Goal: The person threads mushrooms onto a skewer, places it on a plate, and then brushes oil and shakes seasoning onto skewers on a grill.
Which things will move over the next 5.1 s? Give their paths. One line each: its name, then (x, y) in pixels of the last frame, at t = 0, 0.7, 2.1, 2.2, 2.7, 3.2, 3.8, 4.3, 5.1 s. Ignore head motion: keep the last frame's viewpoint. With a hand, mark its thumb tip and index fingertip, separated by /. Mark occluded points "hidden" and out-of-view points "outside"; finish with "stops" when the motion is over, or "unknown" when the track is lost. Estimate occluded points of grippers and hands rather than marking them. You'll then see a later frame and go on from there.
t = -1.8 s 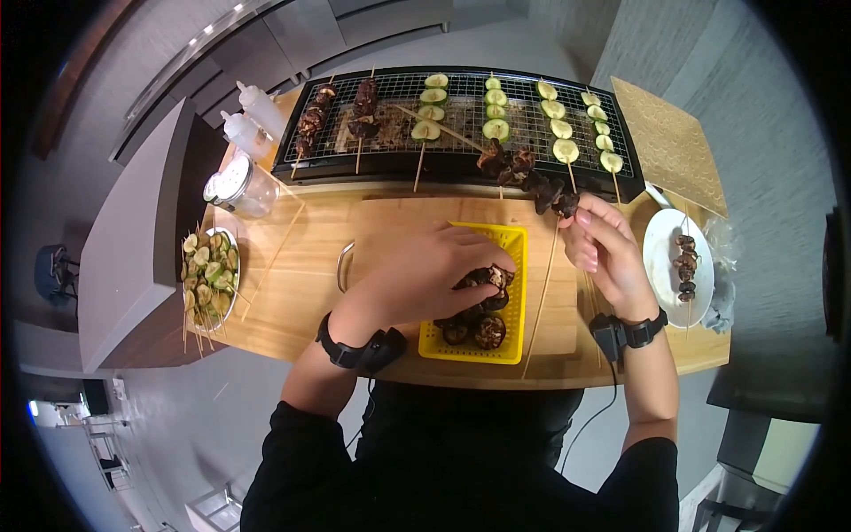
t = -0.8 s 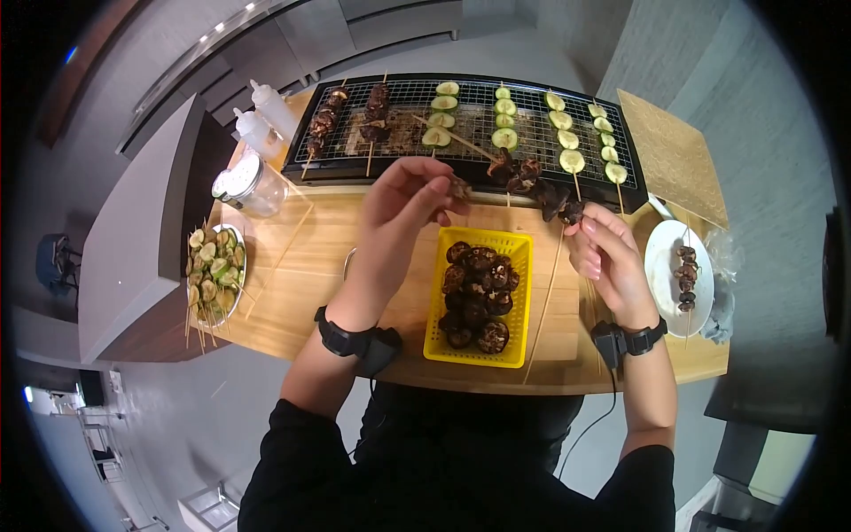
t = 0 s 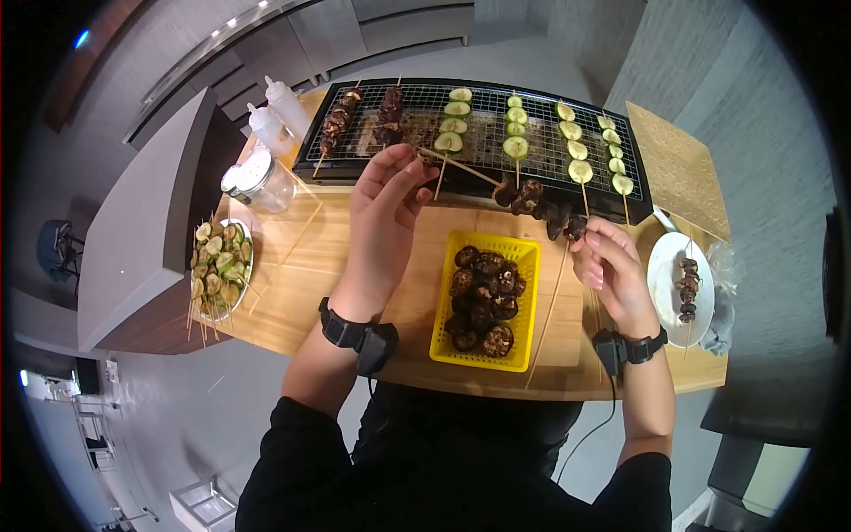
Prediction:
bamboo skewer loaded with mushrooms: (528, 199) (527, 199) (528, 198) (528, 198) (527, 199) (527, 198) (521, 203) (519, 207) (539, 181)
small brown mushroom: (422, 162) (414, 160) (413, 151) (414, 151) (415, 149) (425, 154) (461, 173) (485, 195) (504, 168)
left hand: (410, 168)/(407, 148) (399, 164)/(394, 146) (394, 161)/(401, 143) (395, 162)/(402, 145) (398, 160)/(403, 144) (408, 164)/(415, 148) (449, 187)/(455, 165) (472, 209)/(478, 190) (497, 276)/(506, 264)
right hand: (590, 234)/(579, 244) (587, 234)/(579, 245) (589, 234)/(579, 247) (589, 235)/(579, 247) (586, 235)/(578, 246) (587, 234)/(579, 245) (580, 241)/(566, 249) (577, 242)/(563, 253) (595, 229)/(582, 238)

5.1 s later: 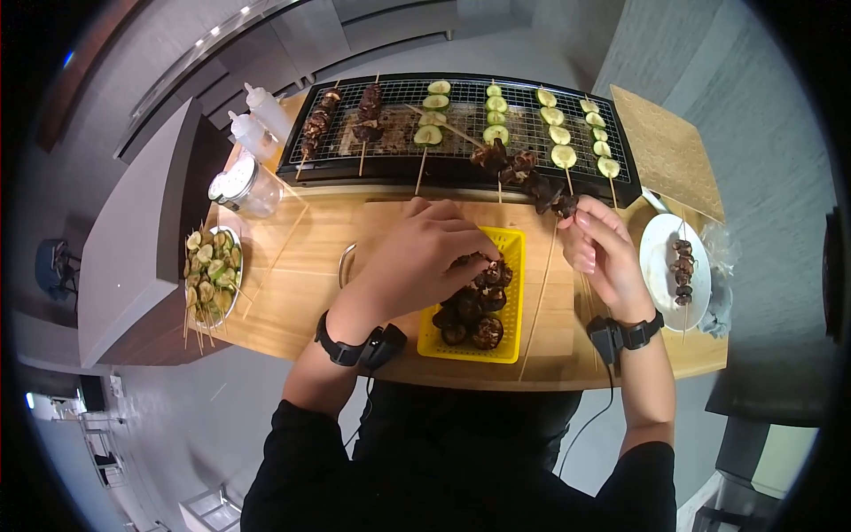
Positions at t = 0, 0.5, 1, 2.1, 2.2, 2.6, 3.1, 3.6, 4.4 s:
bamboo skewer loaded with mushrooms: (519, 168) (517, 169) (516, 168) (506, 185) stops
small brown mushroom: (481, 157) (478, 161) (478, 160) (472, 177) (470, 183) stops
dark round mushroom: hidden hidden (475, 265) (396, 153) (393, 149) (389, 146) (389, 146) (392, 145) (404, 150)
left hand: (481, 267)/(488, 254) (473, 272)/(479, 253) (467, 272)/(482, 259) (368, 153)/(387, 126) (368, 152)/(386, 123) (364, 151)/(379, 122) (368, 153)/(378, 121) (379, 157)/(376, 120) (394, 164)/(384, 120)

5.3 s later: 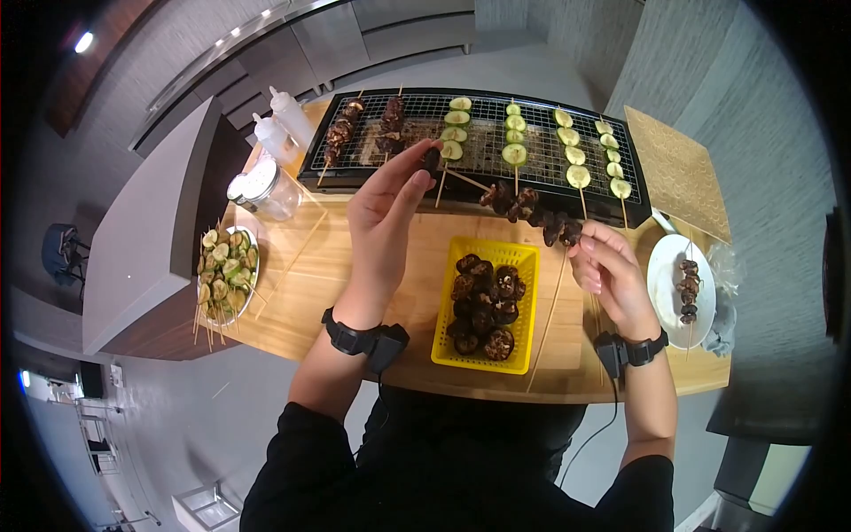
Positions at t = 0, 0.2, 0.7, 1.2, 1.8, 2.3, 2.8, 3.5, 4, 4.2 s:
bamboo skewer loaded with mushrooms: (524, 206) (524, 206) (524, 207) (519, 212) (519, 214) (540, 205) (709, 193) (697, 293) (689, 292) (684, 292)
dark round mushroom: (429, 161) (431, 161) (453, 175) (476, 195) (480, 201) (477, 186) (666, 141) (688, 265) (682, 264) (681, 262)
left hand: (421, 175)/(425, 141) (424, 176)/(428, 142) (449, 193)/(449, 156) (466, 212)/(473, 174) (472, 221)/(479, 182) (456, 203)/(460, 169) (469, 209)/(480, 203) (483, 228)/(490, 226) (486, 235)/(492, 233) (489, 241)/(493, 239)
right hand: (584, 239)/(576, 252) (585, 238)/(577, 251) (581, 238)/(574, 251) (577, 242)/(571, 254) (578, 241)/(574, 254) (593, 236)/(582, 249) (724, 262)/(708, 268) (695, 331)/(695, 334) (683, 333)/(685, 335) (682, 334)/(684, 336)

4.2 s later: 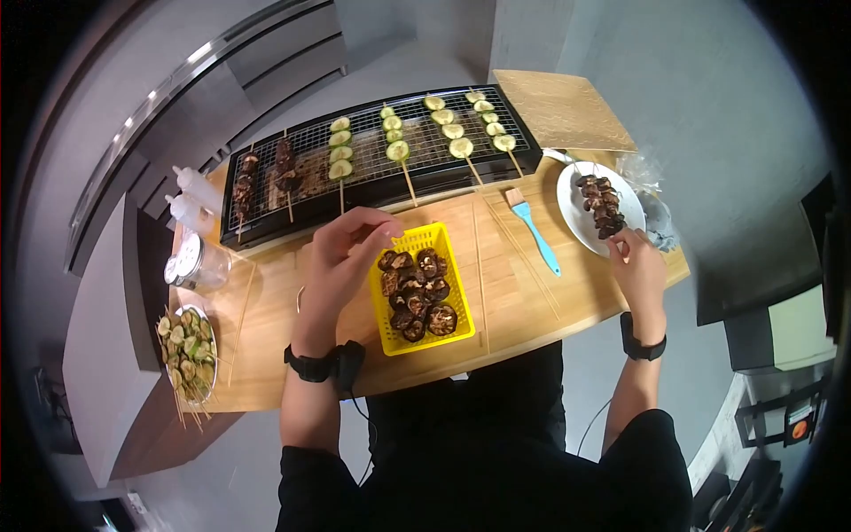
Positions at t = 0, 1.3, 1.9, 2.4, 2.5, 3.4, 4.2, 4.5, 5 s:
bamboo skewer loaded with mushrooms: (594, 203) (576, 197) stops
thin bamboo skewer: (523, 258) (518, 247) (510, 188) (470, 112) (467, 123) (404, 187) (404, 191) (406, 190) (407, 200)
brown mushroom with pale stem: hidden hidden (414, 292) (343, 197) (334, 195) (328, 188) (316, 183) (323, 182) (358, 193)
left hand: (391, 230)/(395, 227) (415, 310)/(432, 296) (414, 306)/(425, 291) (330, 206)/(328, 189) (316, 204)/(317, 185) (308, 201)/(322, 184) (297, 197)/(319, 181) (307, 200)/(315, 178) (345, 209)/(346, 184)
right hand: (615, 243)/(619, 244) (544, 278)/(555, 280) (548, 262)/(552, 262) (491, 179)/(493, 175) (485, 185)/(486, 181) (478, 200)/(479, 199) stops

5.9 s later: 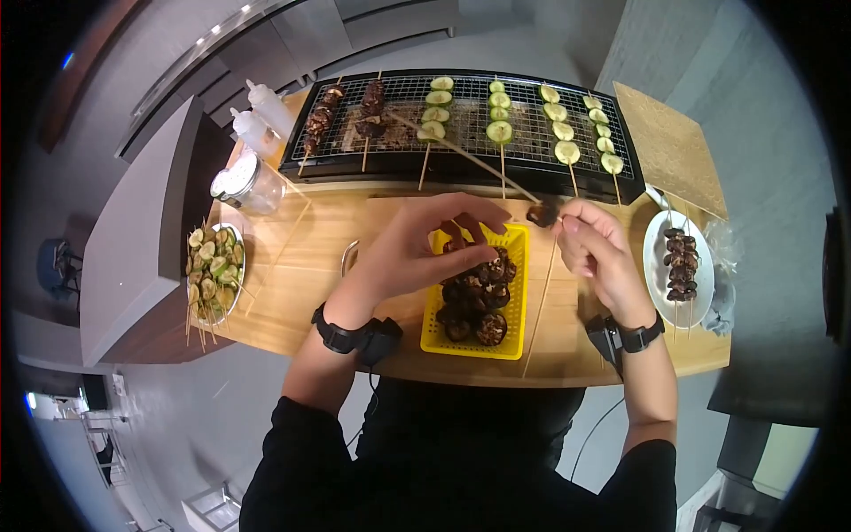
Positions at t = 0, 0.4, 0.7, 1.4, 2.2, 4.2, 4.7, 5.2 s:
thin bamboo skewer: (481, 164) (477, 166) (478, 165) (500, 153) hidden hidden (501, 151) (512, 162)
brown mushroom with pale stem: (543, 213) (549, 215) (548, 214) (557, 208) hidden hidden (559, 207) (559, 208)
brown mushroom cap: hidden hidden hidden hidden hidden (459, 287) (455, 242) (379, 169)
left hand: (490, 254)/(500, 225) (487, 284)/(493, 267) (476, 291)/(486, 270) (479, 298)/(487, 277) (467, 302)/(478, 281) (464, 301)/(472, 295) (478, 258)/(478, 246) (394, 157)/(394, 143)

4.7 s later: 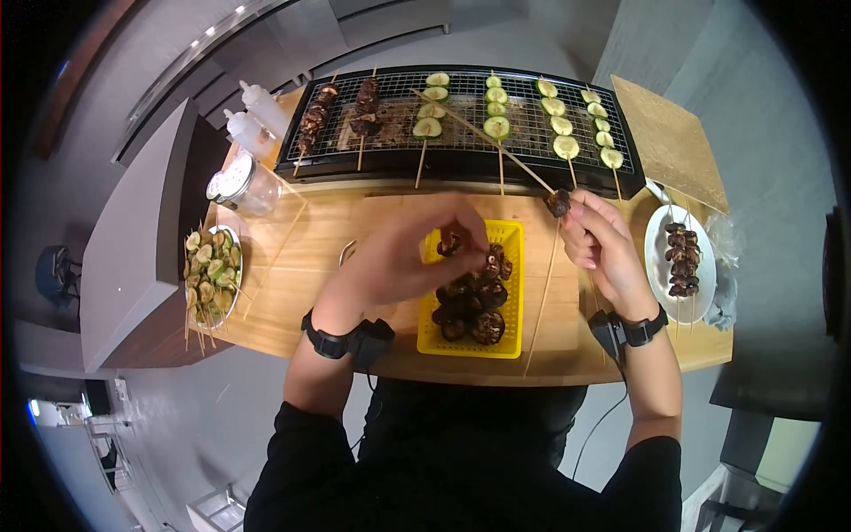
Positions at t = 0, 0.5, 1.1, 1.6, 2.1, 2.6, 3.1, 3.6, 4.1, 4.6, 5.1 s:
thin bamboo skewer: (497, 146) (509, 158) (506, 158) (504, 159) (474, 178) (472, 186) (474, 185) (474, 184) (477, 184) (476, 187) (465, 216)
brown mushroom with pale stem: (558, 203) (558, 205) (556, 205) (555, 206) (542, 217) (537, 217) (538, 217) (540, 218) (544, 218) (542, 220) (514, 234)
brown mushroom cap: (452, 241) (373, 168) (393, 179) (385, 161) (371, 153) (379, 155) (385, 161) (386, 160) (411, 164) (441, 181) (493, 230)
left hand: (476, 257)/(475, 245) (388, 155)/(387, 141) (388, 185)/(394, 137) (396, 170)/(405, 125) (385, 159)/(382, 112) (392, 165)/(393, 117) (397, 165)/(403, 119) (387, 158)/(385, 107) (412, 169)/(429, 137) (446, 192)/(459, 165) (488, 249)/(506, 217)
right hand: (575, 204)/(573, 224) (573, 204)/(572, 225) (571, 204)/(571, 225) (571, 205)/(569, 225) (559, 215)/(555, 234) (555, 219)/(551, 237) (556, 217)/(552, 235) (557, 217)/(553, 235) (559, 217)/(556, 235) (559, 222)/(554, 235) (545, 249)/(527, 245)

